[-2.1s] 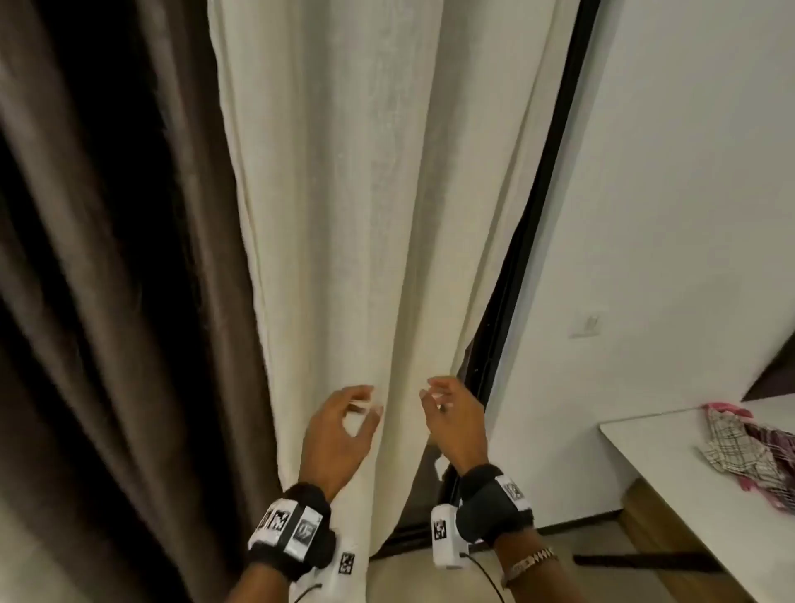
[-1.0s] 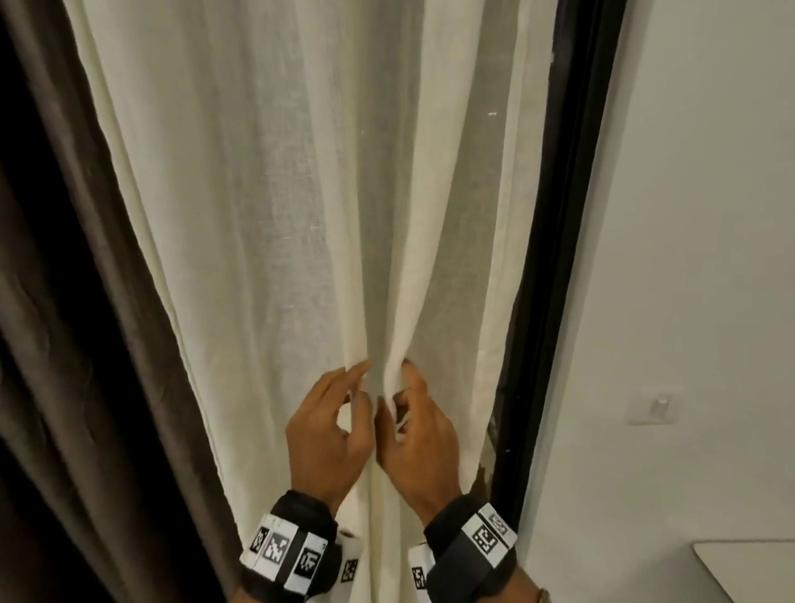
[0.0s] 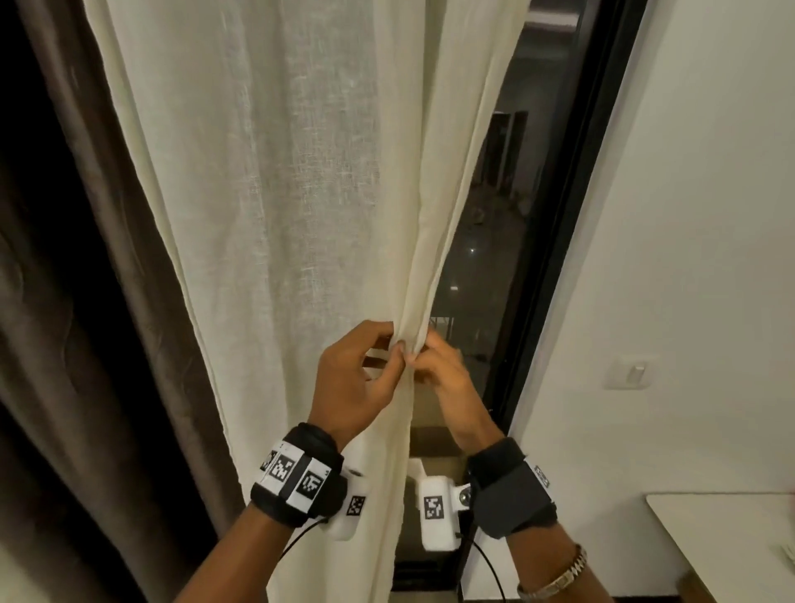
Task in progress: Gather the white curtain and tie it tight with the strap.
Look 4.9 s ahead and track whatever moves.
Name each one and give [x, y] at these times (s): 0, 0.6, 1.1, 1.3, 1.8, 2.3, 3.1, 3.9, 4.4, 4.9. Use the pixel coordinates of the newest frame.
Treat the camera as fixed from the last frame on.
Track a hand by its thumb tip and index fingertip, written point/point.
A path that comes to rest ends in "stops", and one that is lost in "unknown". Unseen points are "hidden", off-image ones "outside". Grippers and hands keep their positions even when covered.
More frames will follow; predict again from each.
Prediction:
white sheer curtain: [323, 274] [324, 272] [337, 199] [335, 216] [334, 238] [364, 237] [380, 313] [374, 320] [375, 340] [369, 349]
white fabric strap: hidden hidden hidden hidden hidden hidden [365, 475] [411, 448] [383, 488] [381, 472]
left hand: [405, 346]/[403, 332] [287, 339]/[206, 321] [284, 306]/[237, 277] [341, 334]/[351, 322] [278, 336]/[266, 314] [380, 350]/[377, 333] [374, 411]/[365, 403] [367, 429]/[355, 410] [390, 456]/[372, 406] [375, 437]/[366, 416]
right hand: [410, 349]/[394, 323] [411, 349]/[416, 350] [375, 356]/[387, 350] [345, 360]/[358, 324] [381, 329]/[385, 330] [338, 364]/[343, 341] [342, 488]/[371, 484] [445, 438]/[445, 418] [399, 409]/[371, 408] [386, 411]/[378, 404]

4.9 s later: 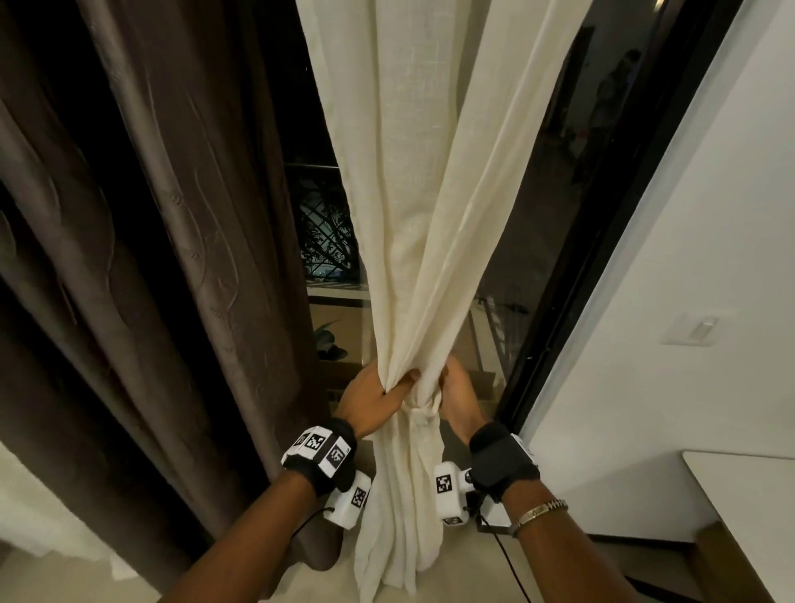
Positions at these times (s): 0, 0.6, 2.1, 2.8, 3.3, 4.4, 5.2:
white sheer curtain: [416, 286] [453, 271] [415, 294] [407, 289] [432, 299] [429, 291] [418, 285]
white fabric strap: [422, 408] [397, 382] [436, 429] [447, 394] [437, 420] [414, 403] [410, 400]
left hand: [420, 374]/[409, 354] [388, 393]/[399, 383] [432, 399]/[419, 375] [419, 400]/[412, 376] [447, 408]/[440, 390] [388, 374]/[400, 374] [409, 410]/[406, 403]
right hand: [430, 351]/[421, 343] [430, 344]/[439, 343] [440, 434]/[422, 392] [485, 381]/[474, 378] [444, 371]/[440, 362] [414, 388]/[415, 352] [399, 375]/[408, 389]

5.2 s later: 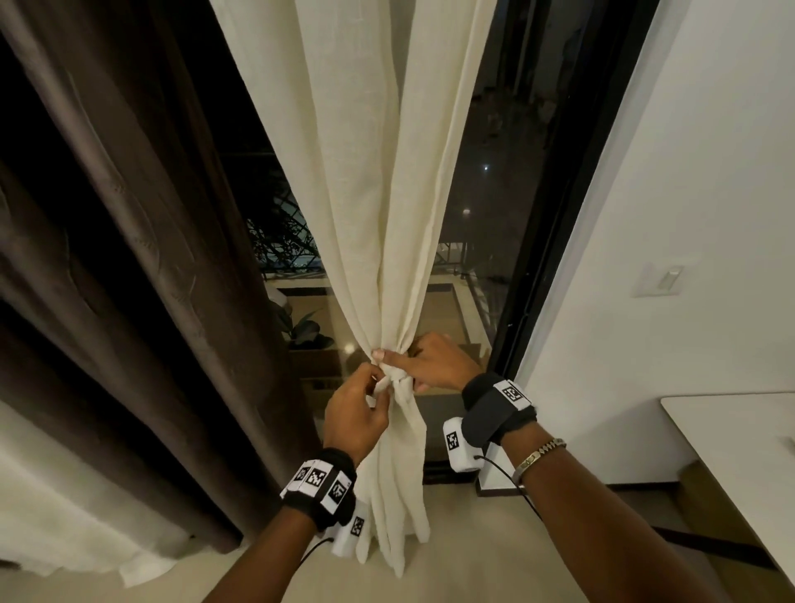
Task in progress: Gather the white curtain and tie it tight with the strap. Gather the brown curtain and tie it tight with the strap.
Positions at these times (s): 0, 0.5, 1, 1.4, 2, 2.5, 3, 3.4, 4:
white sheer curtain: [383, 261] [397, 262] [402, 259] [394, 260] [396, 251] [410, 181] stops
white fabric strap: [391, 377] [402, 368] [407, 374] [405, 368] [407, 364] [390, 339] stops
brown satin curtain: [130, 267] [130, 267] [130, 267] [130, 267] [130, 267] [130, 267] [130, 267] outside outside
left hand: [391, 387]/[387, 380] [401, 382]/[390, 380] [415, 379]/[410, 377] [402, 370]/[404, 383] [408, 394]/[419, 371] [256, 391]/[263, 371] [87, 298]/[37, 262] [112, 295]/[105, 256] [29, 254]/[12, 232]
right hand: [376, 354]/[389, 367] [410, 374]/[417, 364] [417, 373]/[412, 373] [409, 370]/[409, 373] [421, 387]/[405, 356] [300, 382]/[319, 396] [149, 272]/[223, 242] [73, 255]/[100, 253] [132, 224]/[149, 239]

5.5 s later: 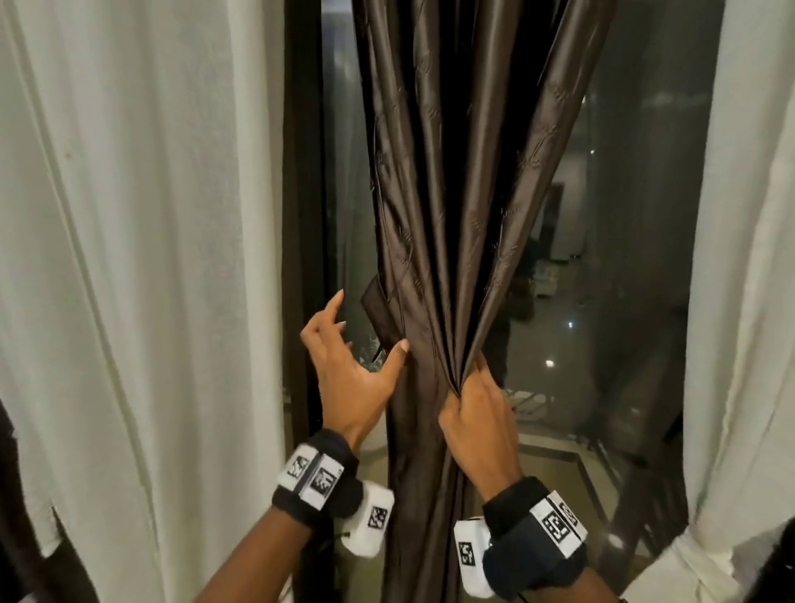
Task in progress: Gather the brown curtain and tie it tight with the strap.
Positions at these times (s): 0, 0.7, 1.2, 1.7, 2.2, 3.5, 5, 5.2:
brown satin curtain: [441, 323] [423, 293] [443, 297] [453, 311] [460, 304] [463, 257] [465, 252] [463, 261]
brown fabric strap: [378, 311] [386, 292] [523, 326] [509, 323] [471, 339] [455, 305] [461, 295] [464, 311]
left hand: [406, 344]/[350, 298] [402, 279]/[411, 283] [415, 280]/[453, 287] [436, 295]/[451, 297] [427, 312]/[433, 294] [493, 296]/[475, 299] [463, 336]/[484, 284] [456, 339]/[466, 290]
right hand: [445, 389]/[450, 354] [415, 336]/[407, 298] [422, 340]/[465, 281] [440, 345]/[456, 318] [452, 327]/[464, 312] [458, 329]/[460, 313] [469, 344]/[488, 283] [470, 340]/[506, 279]

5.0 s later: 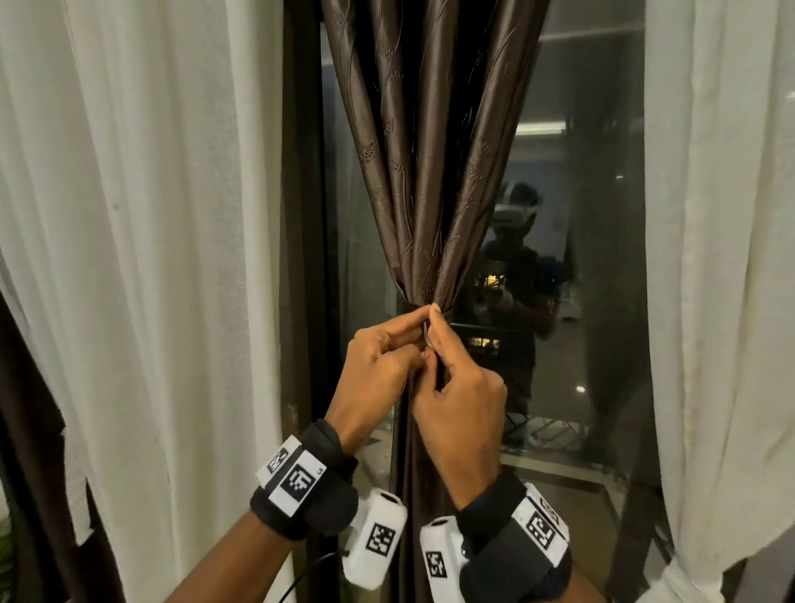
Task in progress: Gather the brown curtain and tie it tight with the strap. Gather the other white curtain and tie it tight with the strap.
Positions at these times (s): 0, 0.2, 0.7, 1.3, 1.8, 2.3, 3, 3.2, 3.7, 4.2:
brown satin curtain: [425, 280] [427, 288] [285, 343] stops
brown fabric strap: [422, 316] [428, 331] [408, 315] stops
white sheer curtain: [205, 323] [205, 323] [205, 323] [205, 323] [162, 307] [72, 292] [61, 296] [72, 298] [82, 296] [64, 335]
left hand: [417, 350]/[435, 307] [414, 354]/[423, 311] [405, 390]/[392, 376] [155, 395]/[138, 404] [170, 366]/[160, 348] [190, 376]/[194, 364] [194, 360]/[201, 357] [191, 370]/[197, 353] [196, 377]/[208, 355] [205, 398]/[226, 374]
right hand: [423, 358]/[436, 306] [427, 355]/[456, 302] [402, 370]/[413, 393] [229, 392]/[284, 380] [244, 369]/[274, 357] [198, 345]/[201, 340] [191, 337]/[201, 332] [219, 335]/[224, 329] [164, 336]/[200, 316] [186, 390]/[208, 370]

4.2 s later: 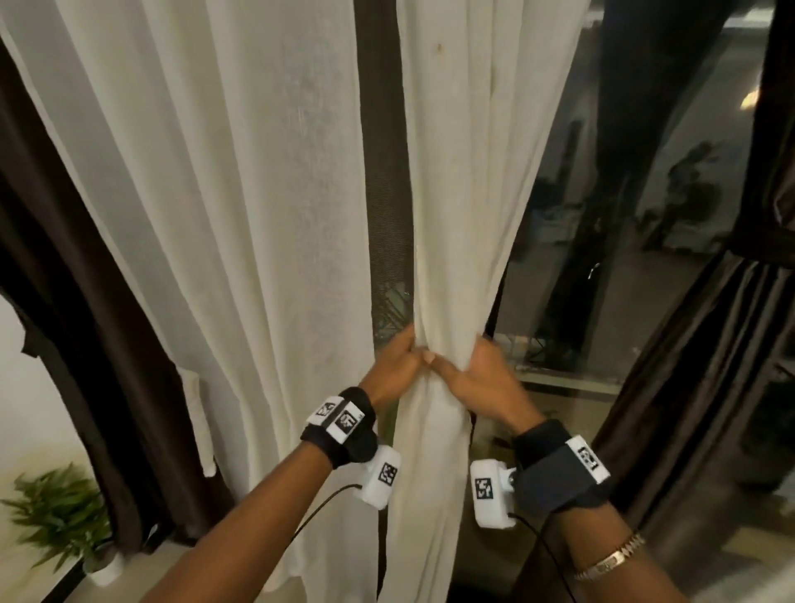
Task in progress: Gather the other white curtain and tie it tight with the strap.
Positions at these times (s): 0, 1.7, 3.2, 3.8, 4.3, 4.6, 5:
white sheer curtain: [452, 286] [448, 338] [445, 356] [431, 360] [440, 373] [417, 369] [431, 376]
white fabric strap: hidden hidden [407, 446] [448, 499] [476, 511] [446, 482] [467, 468]
left hand: [425, 350]/[438, 321] [393, 457]/[390, 444] [412, 461]/[425, 467] [471, 544]/[477, 511] [456, 477]/[415, 421] [425, 429]/[420, 412] [449, 462]/[439, 429]
right hand: [433, 345]/[440, 318] [469, 392]/[457, 385] [438, 426]/[444, 412] [417, 429]/[418, 423] [444, 497]/[426, 451] [457, 493]/[449, 448] [496, 459]/[489, 457]

